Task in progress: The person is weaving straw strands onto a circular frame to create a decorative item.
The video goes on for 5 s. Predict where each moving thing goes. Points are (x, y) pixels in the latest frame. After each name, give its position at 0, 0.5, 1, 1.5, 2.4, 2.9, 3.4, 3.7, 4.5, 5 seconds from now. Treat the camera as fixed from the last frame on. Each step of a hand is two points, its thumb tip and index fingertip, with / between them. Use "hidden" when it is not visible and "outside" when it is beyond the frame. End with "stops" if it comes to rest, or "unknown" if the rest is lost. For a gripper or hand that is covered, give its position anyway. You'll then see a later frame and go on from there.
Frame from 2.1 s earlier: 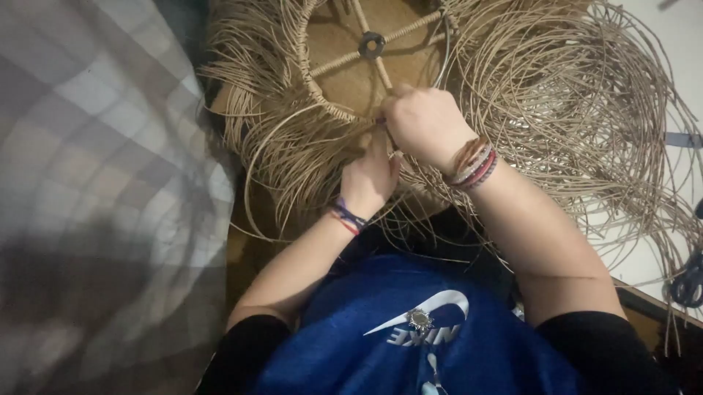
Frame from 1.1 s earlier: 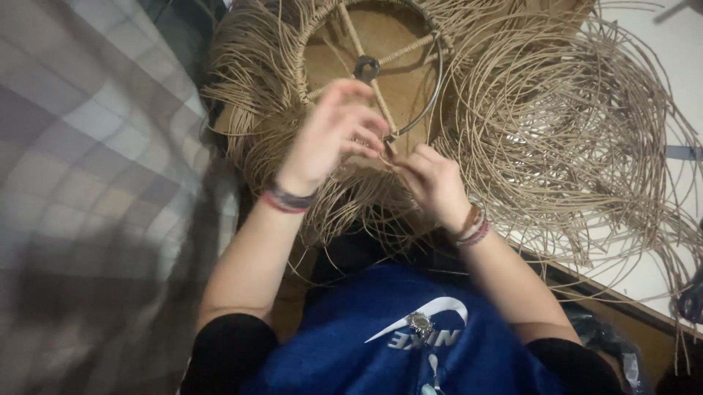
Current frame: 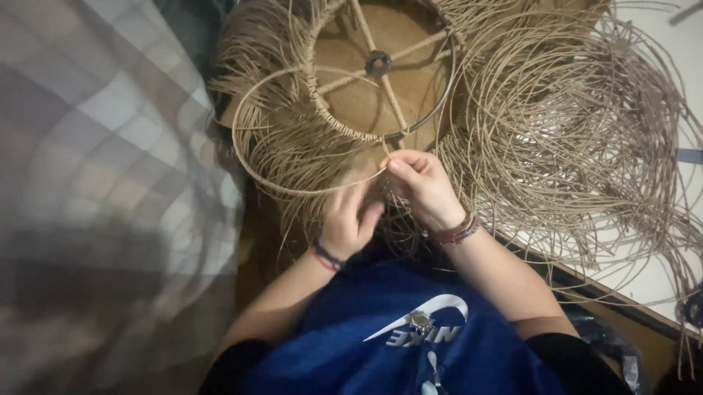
tan straw strand: (330, 191) (381, 141) (384, 142) (385, 183) hidden hidden hidden hidden hidden hidden
tan straw strand: hidden hidden hidden hidden hidden (513, 147) (484, 216) (416, 220) (552, 224) (495, 243)
left hand: (380, 205)/(374, 176) (331, 72)/(330, 111) (324, 57)/(330, 99) (386, 169)/(379, 191) (321, 190)/(312, 178) (480, 219)/(471, 217) (461, 144)/(473, 162) (417, 162)/(433, 180) (488, 239)/(481, 261) (484, 163)/(513, 147)
right hand: (386, 162)/(379, 161) (397, 160)/(394, 163) (397, 165)/(394, 164) (390, 201)/(391, 196) (452, 153)/(444, 144) (521, 137)/(523, 135) (575, 202)/(588, 202) outside (563, 149)/(528, 137) (486, 206)/(472, 223)

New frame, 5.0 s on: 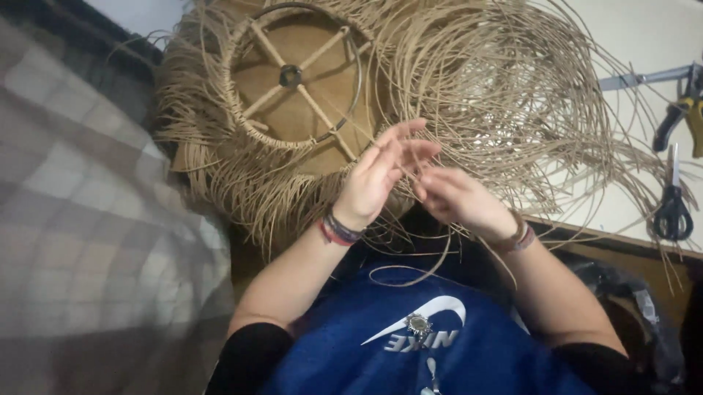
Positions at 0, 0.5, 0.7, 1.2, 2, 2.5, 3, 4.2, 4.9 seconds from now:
tan straw strand: (437, 208) (432, 236) (432, 234) (423, 242) (389, 186) (414, 200) (398, 206) (365, 195) (331, 151)
left hand: (397, 136)/(424, 115) (423, 178)/(425, 199) (402, 204)/(398, 208) (389, 167)/(408, 177) (334, 144)/(369, 143) (388, 207)/(387, 208) (398, 231)/(386, 167) (318, 232)/(329, 197) (346, 176)/(329, 149)
right hand: (424, 177)/(418, 196) (407, 145)/(378, 134) (405, 161)/(389, 183) (385, 188)/(401, 225) (418, 197)/(410, 210) (433, 209)/(441, 214) (411, 214)/(401, 206) (410, 167)/(408, 171) (332, 140)/(336, 141)

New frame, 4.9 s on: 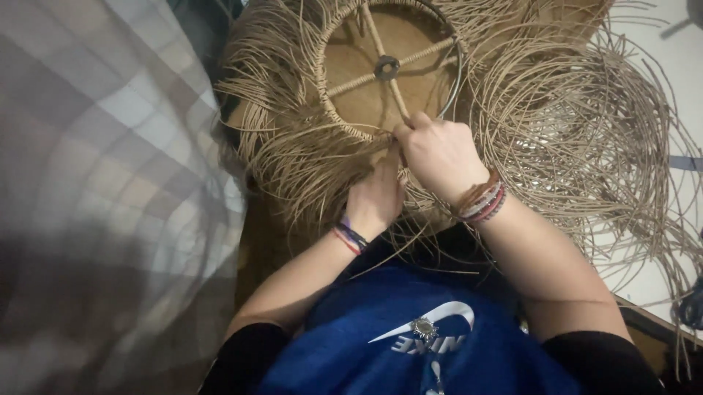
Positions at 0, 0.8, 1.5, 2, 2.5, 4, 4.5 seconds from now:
tan straw strand: (398, 154) (404, 163) (407, 151) (388, 173) (360, 161) (395, 188) (300, 175)
left hand: (404, 181)/(396, 150) (400, 167)/(396, 168) (407, 116)/(404, 128) (378, 159)/(382, 143) (374, 183)/(374, 165) (404, 186)/(384, 192) (314, 192)/(313, 205)
right hand: (404, 144)/(408, 146) (416, 152)/(428, 114) (413, 153)/(412, 144) (402, 163)/(397, 168) (400, 162)/(394, 167) (391, 213)/(393, 212) (521, 163)/(522, 156)

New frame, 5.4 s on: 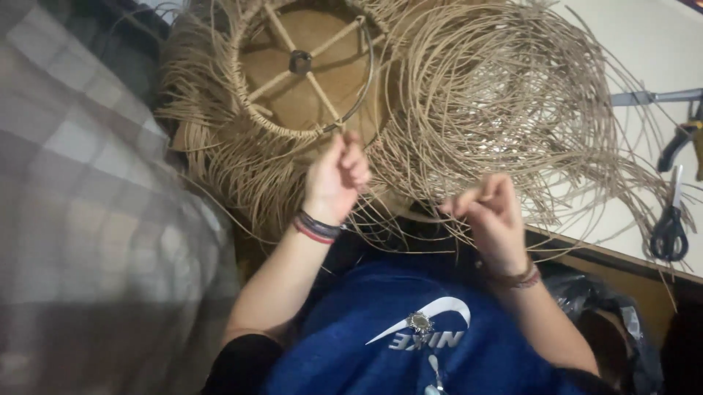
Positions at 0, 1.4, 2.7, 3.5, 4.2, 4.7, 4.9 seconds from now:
tan straw strand: (406, 215) (401, 202) (380, 191) (391, 204) (392, 192) (376, 178) (370, 174)
left hand: (342, 134)/(359, 138) (387, 149)/(408, 161) (372, 157)/(397, 158) (381, 206)/(396, 169) (379, 204)/(385, 183) (321, 171)/(325, 173) (316, 173)/(318, 175)
right hand: (471, 204)/(488, 192) (400, 204)/(395, 182) (376, 177)/(374, 203) (398, 204)/(396, 206) (400, 197)/(398, 194) (426, 192)/(422, 193) (424, 189)/(417, 184)

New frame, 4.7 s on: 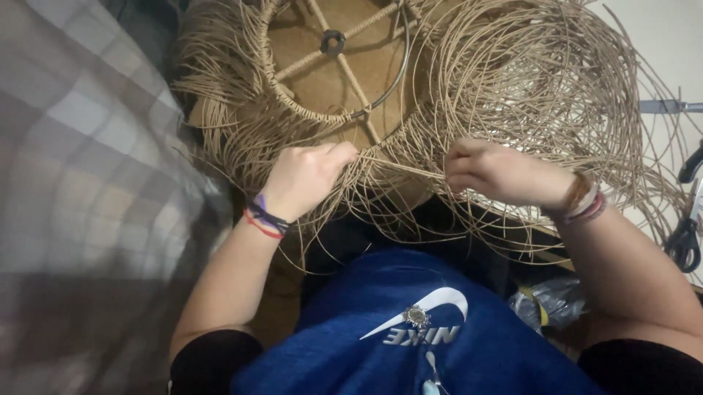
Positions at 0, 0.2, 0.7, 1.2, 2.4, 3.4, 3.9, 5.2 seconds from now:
tan straw strand: (401, 167) (394, 163) (390, 182) (364, 120) (373, 133) (339, 152) (331, 146) (375, 164)
left hand: (346, 156)/(350, 159) (342, 158)/(342, 161) (348, 189)/(348, 151) (367, 163)/(360, 126) (366, 115)/(368, 121) (312, 124)/(315, 96) (342, 176)/(341, 154) (381, 159)/(376, 169)
right hand: (450, 185)/(445, 185) (447, 182)/(439, 177) (437, 157)/(433, 159) (372, 91)/(368, 89) (374, 143)/(378, 140) (367, 138)/(361, 145) (361, 138)/(354, 143) (367, 175)/(366, 176)

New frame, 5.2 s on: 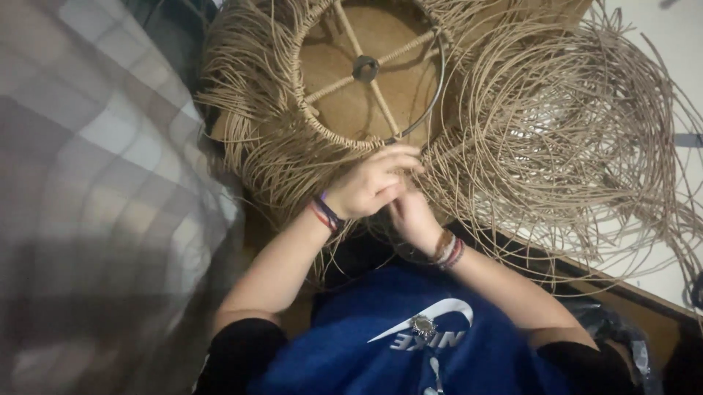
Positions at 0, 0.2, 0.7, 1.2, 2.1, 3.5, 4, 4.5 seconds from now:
tan straw strand: (395, 184) (385, 205) (317, 213) hidden hidden hidden hidden hidden
tan straw strand: hidden hidden hidden (520, 184) (517, 235) (505, 209) (469, 222) (495, 231)
left hand: (405, 183)/(399, 191) (391, 192)/(383, 194) (318, 200)/(308, 206) (452, 212)/(456, 208) (499, 121)/(510, 141) (508, 168)/(504, 198) (464, 154)/(478, 177) (493, 236)/(518, 194)
right hand: (385, 193)/(384, 193) (385, 214)/(383, 207) (512, 188)/(508, 181) (527, 188)/(525, 187) (619, 248)/(598, 255) (507, 224)/(496, 210) (476, 231)/(469, 229) (498, 228)/(496, 224)

